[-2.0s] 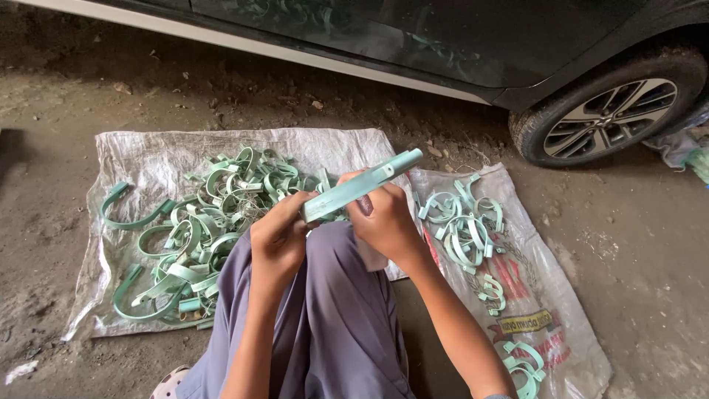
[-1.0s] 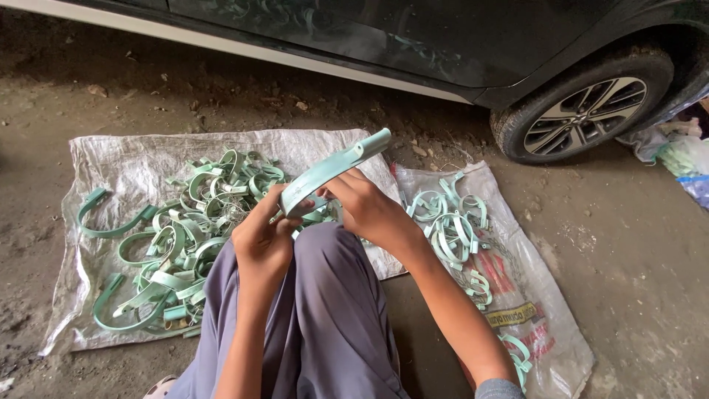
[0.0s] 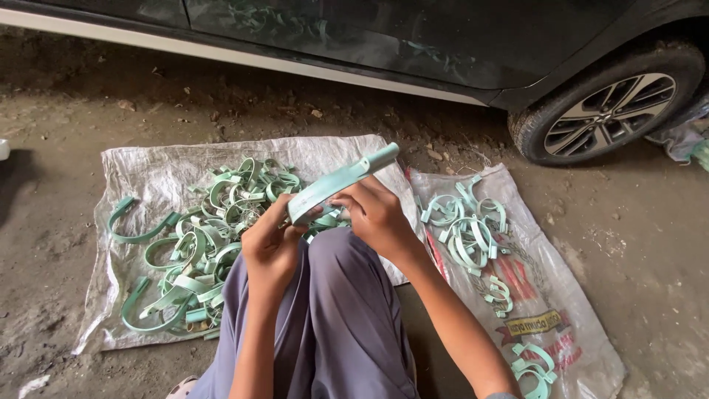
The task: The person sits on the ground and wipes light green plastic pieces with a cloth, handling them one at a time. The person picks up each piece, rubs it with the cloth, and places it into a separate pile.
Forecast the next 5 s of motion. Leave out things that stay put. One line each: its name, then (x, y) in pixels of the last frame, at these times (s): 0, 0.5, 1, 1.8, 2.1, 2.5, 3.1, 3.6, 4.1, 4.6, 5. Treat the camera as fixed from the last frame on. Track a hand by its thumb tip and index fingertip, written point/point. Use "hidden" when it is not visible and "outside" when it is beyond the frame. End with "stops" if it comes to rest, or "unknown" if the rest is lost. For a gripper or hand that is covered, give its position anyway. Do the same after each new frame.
pink cloth: (341, 206) (414, 248) (413, 342) (448, 291) (441, 242) (330, 133) (294, 245) (271, 240) (280, 227) (305, 208) (299, 203)
light green plastic clamp: (338, 181) (295, 193) (424, 230) (485, 244) (477, 242) (467, 239) (451, 234) stops
light green plastic clamp: (134, 229) (134, 229) (134, 229) (134, 229) (134, 229) (134, 229) (134, 229) (121, 231) (168, 172) (250, 181) (283, 195)
left hand: (305, 220)/(295, 193) (279, 224)/(260, 189) (394, 261)/(392, 221) (154, 144)/(165, 163) (199, 160)/(206, 114) (249, 125)/(242, 146) (171, 216)/(168, 227) (141, 247)/(139, 237) (178, 163)/(166, 156) (231, 183)/(241, 178) (274, 198)/(268, 189)
right hand: (336, 195)/(337, 200) (405, 210)/(409, 209) (425, 295)/(407, 283) (457, 253)/(451, 257) (424, 187)/(415, 188) (265, 82)/(275, 87) (285, 206)/(277, 206) (270, 198)/(263, 194) (295, 172)/(281, 171) (319, 175)/(341, 155) (317, 172)/(329, 161)

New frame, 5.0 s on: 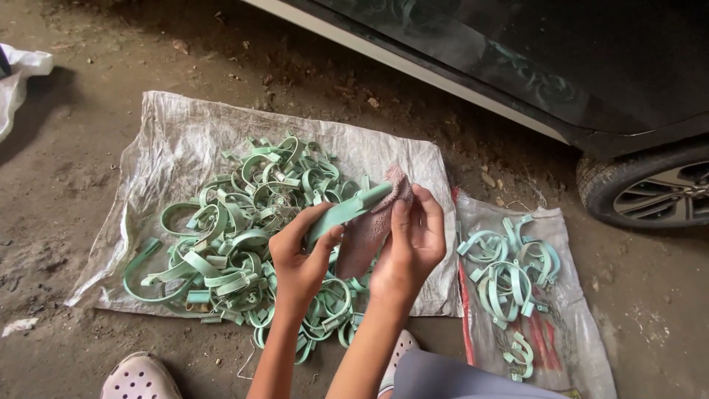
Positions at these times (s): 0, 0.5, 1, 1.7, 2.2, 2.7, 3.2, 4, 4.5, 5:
pink cloth: (366, 235) (395, 259) (442, 253) (403, 264) (400, 280) (409, 289) (421, 297) (401, 285) (344, 293) (328, 238)
light green plastic clamp: (343, 213) (387, 228) (380, 220) (363, 224) (369, 216) (363, 223) (395, 203) (351, 214) (323, 204) (323, 200)
left hand: (338, 223)/(333, 208) (366, 241)/(360, 209) (360, 243)/(356, 224) (361, 242)/(354, 224) (368, 233)/(364, 213) (344, 214)/(359, 214) (331, 216)/(355, 202) (283, 212)/(318, 221) (271, 216)/(292, 237) (275, 215)/(307, 228)
right hand: (400, 205)/(416, 192) (451, 216)/(437, 201) (479, 217)/(476, 212) (410, 217)/(405, 200) (413, 214)/(396, 202) (383, 235)/(382, 213) (448, 224)/(445, 209) (422, 216)/(417, 201) (350, 276)/(354, 242) (337, 218)/(324, 211)

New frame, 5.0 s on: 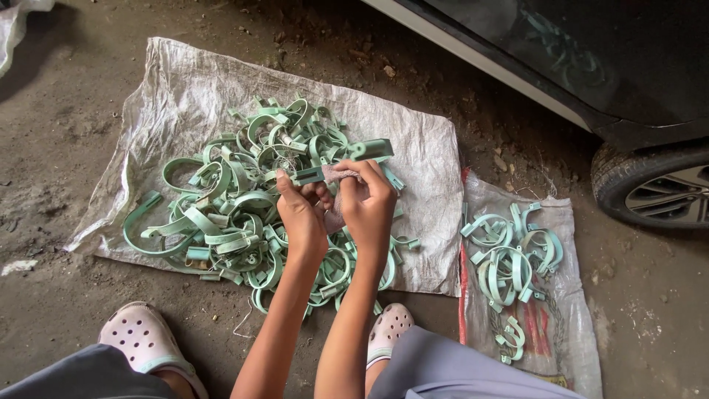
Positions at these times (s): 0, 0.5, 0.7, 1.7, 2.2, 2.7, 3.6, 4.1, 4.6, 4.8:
pink cloth: (336, 199) (339, 203) (341, 205) (341, 202) (347, 202) (358, 215) (362, 221) (358, 223) (358, 222) (373, 213)
light green plastic clamp: (332, 164) (328, 166) (332, 167) (369, 169) (380, 166) (381, 176) (383, 171) (378, 165) (377, 165) (376, 173)
left hand: (281, 173)/(314, 190) (281, 172)/(314, 187) (285, 171)/(316, 190) (311, 163)/(329, 194) (336, 170)/(342, 184) (354, 190)/(354, 176) (351, 189)/(359, 168) (351, 187)/(353, 167) (353, 183)/(364, 170) (355, 188)/(368, 180)
right hand: (348, 180)/(334, 171) (342, 174)/(340, 173) (336, 173)/(336, 168) (339, 178)/(332, 171) (350, 177)/(351, 175) (383, 180)/(382, 184) (375, 167)/(377, 162) (366, 171)/(369, 160) (377, 175)/(381, 169) (401, 169)/(408, 162)

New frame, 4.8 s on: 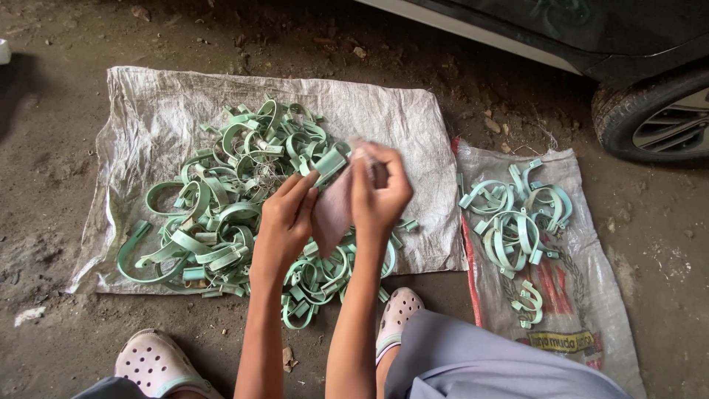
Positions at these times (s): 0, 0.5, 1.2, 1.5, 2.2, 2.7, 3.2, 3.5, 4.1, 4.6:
pink cloth: (335, 208) (330, 208) (328, 198) (324, 201) (333, 188) (345, 178) (335, 174) stops
light green plastic clamp: (330, 166) (323, 157) (318, 157) (317, 156) (323, 155) (330, 165) (320, 160) stops
right hand: (355, 157)/(360, 149) (340, 171)/(338, 160) (335, 171)/(330, 160) (334, 173)/(330, 162) (336, 167)/(330, 158) (338, 162)/(330, 154) (336, 152)/(326, 144) (339, 161)/(331, 157) (341, 157)/(332, 148) (339, 169)/(332, 163)

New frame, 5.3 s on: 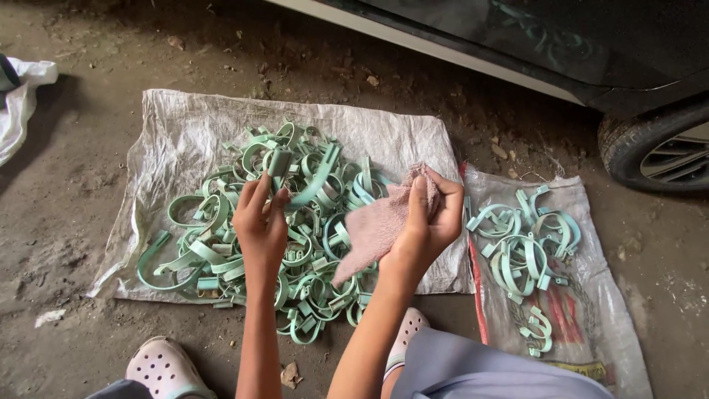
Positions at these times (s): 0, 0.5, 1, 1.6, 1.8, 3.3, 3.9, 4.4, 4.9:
pink cloth: (379, 225) (360, 227) (340, 230) (339, 211) (335, 211) (312, 214) (316, 213) (339, 202) (314, 226)
light green plastic clamp: (304, 186) (342, 204) (338, 207) (301, 188) (297, 187) (315, 188) (319, 195) (259, 202) (288, 215)
left hand: (281, 192)/(273, 168) (325, 212)/(334, 195) (292, 226)/(305, 192) (249, 212)/(266, 186) (246, 210)/(262, 187) (293, 206)/(294, 190) (304, 207)/(298, 193) (194, 203)/(228, 200) (227, 190)/(268, 183)
right hand: (416, 180)/(422, 175) (399, 183)/(398, 176) (374, 186)/(373, 178) (336, 194)/(334, 193) (330, 196)/(324, 195) (311, 205)/(310, 207) (307, 213)/(296, 197) (365, 184)/(375, 182) (321, 206)/(328, 198)

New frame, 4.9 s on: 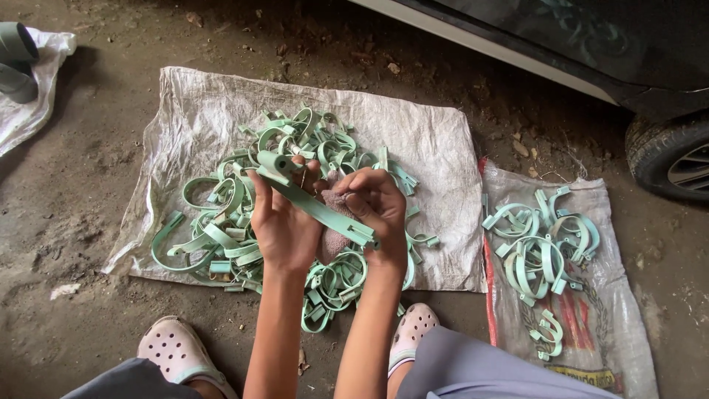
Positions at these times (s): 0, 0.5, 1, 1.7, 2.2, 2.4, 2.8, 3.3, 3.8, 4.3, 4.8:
pink cloth: (337, 216) (338, 242) (367, 209) (370, 189) (368, 188) (369, 202) (383, 213) (467, 245) (424, 232) (354, 209) (351, 193)
light green plastic clamp: (310, 203) (310, 201) (347, 168) (314, 167) (325, 170) (316, 178) (339, 151) (480, 223) hidden hidden hidden
small light green plastic clamp: hidden hidden hidden hidden hidden hidden hidden hidden hidden (343, 179) (356, 144)
left hand: (248, 173)/(290, 168) (258, 164)/(291, 160) (286, 172)/(303, 146) (262, 180)/(268, 155) (275, 181)/(286, 160) (296, 183)/(320, 168) (366, 199)/(378, 192) (501, 285)/(544, 270) (522, 374)/(554, 379) (342, 268)/(354, 228) (318, 203)/(327, 167)
right hand: (346, 195)/(353, 188) (352, 190)/(347, 185) (401, 180)/(391, 159) (400, 178)/(409, 168) (393, 164)/(397, 151) (402, 174)/(406, 157) (373, 195)/(373, 186) (499, 239)/(510, 234) (450, 217)/(456, 218) (349, 187)/(353, 180) (359, 172)/(363, 166)

